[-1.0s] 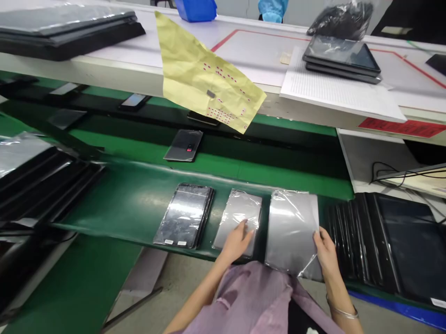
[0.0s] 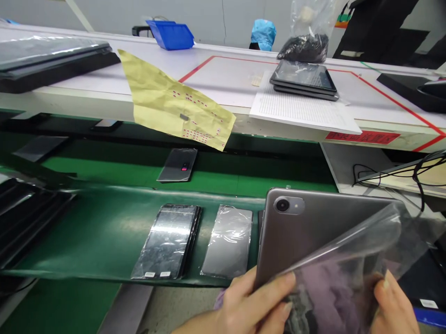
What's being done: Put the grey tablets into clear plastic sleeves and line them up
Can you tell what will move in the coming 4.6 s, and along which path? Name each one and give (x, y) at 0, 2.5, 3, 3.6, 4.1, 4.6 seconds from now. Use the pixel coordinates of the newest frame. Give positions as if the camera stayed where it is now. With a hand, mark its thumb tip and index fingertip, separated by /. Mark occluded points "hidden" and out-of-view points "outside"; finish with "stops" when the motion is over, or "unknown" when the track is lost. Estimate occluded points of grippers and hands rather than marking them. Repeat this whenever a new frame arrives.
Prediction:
grey tablet in clear sleeve: hidden (287, 274) (280, 262) (283, 271) (289, 274) (296, 263)
grey sleeved tablet with white labels: (229, 241) (263, 320) (266, 300) (264, 309) (287, 320) (281, 314)

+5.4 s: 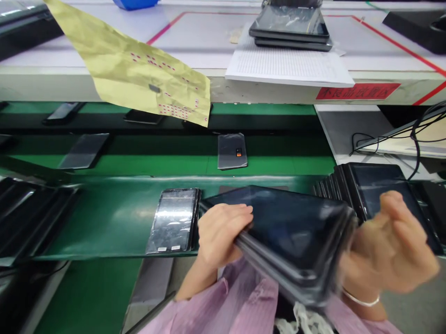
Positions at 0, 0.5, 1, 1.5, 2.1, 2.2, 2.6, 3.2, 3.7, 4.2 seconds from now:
grey tablet in clear sleeve: (286, 232) (264, 224) (278, 227) (262, 213) (279, 210) (278, 214) (275, 214) (272, 218) (270, 207) (262, 207)
grey sleeved tablet with white labels: (279, 275) (267, 264) (282, 258) (245, 224) (223, 215) (224, 218) (230, 215) (234, 217) (248, 210) (261, 211)
right hand: (330, 242)/(376, 220) (345, 233)/(348, 227) (345, 223)/(347, 222) (270, 238)/(271, 223) (292, 211)/(289, 212) (289, 210)/(287, 214) (285, 214)/(290, 214) (281, 217)/(283, 216) (286, 207)/(284, 201) (275, 213)/(279, 202)

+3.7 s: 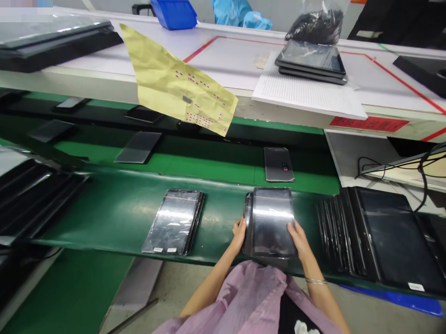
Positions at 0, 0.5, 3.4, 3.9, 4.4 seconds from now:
grey sleeved tablet with white labels: (249, 221) (262, 225) hidden hidden hidden
grey sleeved tablet with holographic sticker: (279, 164) (279, 164) hidden (234, 228) (226, 238)
grey sleeved tablet with white labels: (139, 147) (139, 147) hidden (179, 176) (188, 220)
left hand: (242, 220)/(242, 218) (255, 229)/(246, 215) unknown
right hand: (289, 223)/(287, 216) (276, 229)/(281, 217) unknown

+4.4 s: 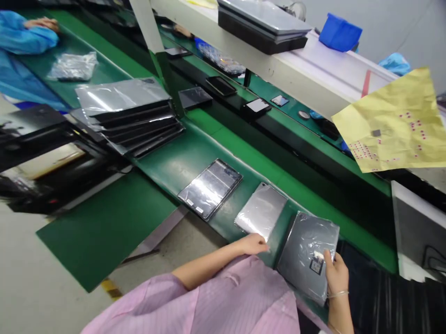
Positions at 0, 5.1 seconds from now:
grey sleeved tablet with holographic sticker: (309, 255) (348, 233)
left hand: (273, 248)/(270, 246) (297, 184)/(300, 175)
right hand: (325, 249)/(325, 253) (366, 247)/(349, 237)

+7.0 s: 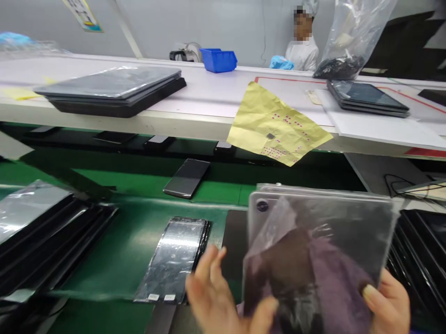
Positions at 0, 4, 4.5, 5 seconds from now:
grey sleeved tablet with holographic sticker: (317, 264) (292, 273) (287, 269) (292, 243)
grey sleeved tablet with white labels: hidden (300, 333) (293, 304) (287, 263)
left hand: (266, 299)/(241, 257) (267, 282)/(273, 272) (211, 261)/(220, 254) (249, 234)/(250, 226)

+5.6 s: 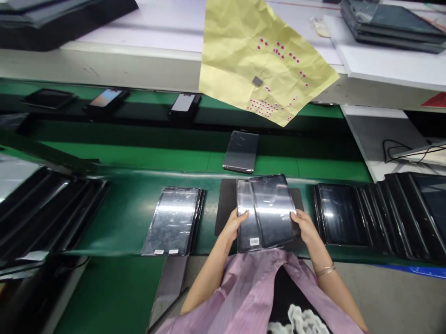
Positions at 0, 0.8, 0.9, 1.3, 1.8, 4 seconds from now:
grey sleeved tablet with holographic sticker: (275, 210) (285, 216) (284, 217) (262, 206) (261, 209) (343, 208)
grey sleeved tablet with white labels: (249, 218) (241, 206) (240, 206) (234, 207) (258, 213) hidden
grey tablet in clear sleeve: (241, 151) (241, 151) (241, 151) (241, 151) (241, 151) (327, 206)
left hand: (251, 213)/(248, 208) (233, 208)/(219, 202) (232, 209)/(220, 203) (230, 206)/(228, 204) (251, 213)/(246, 205) (281, 238)/(279, 240)
right hand: (290, 208)/(288, 212) (297, 216)/(300, 216) (295, 216)/(296, 217) (274, 205)/(273, 204) (272, 205)/(272, 201) (285, 212)/(287, 210)

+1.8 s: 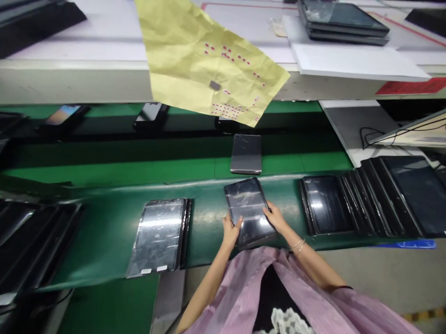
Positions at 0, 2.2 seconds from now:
grey sleeved tablet with holographic sticker: (249, 211) (328, 199)
grey tablet in clear sleeve: (246, 153) (263, 207)
left hand: (240, 216)/(235, 209) (271, 238)/(269, 239)
right hand: (260, 205)/(260, 201) (274, 211)/(276, 208)

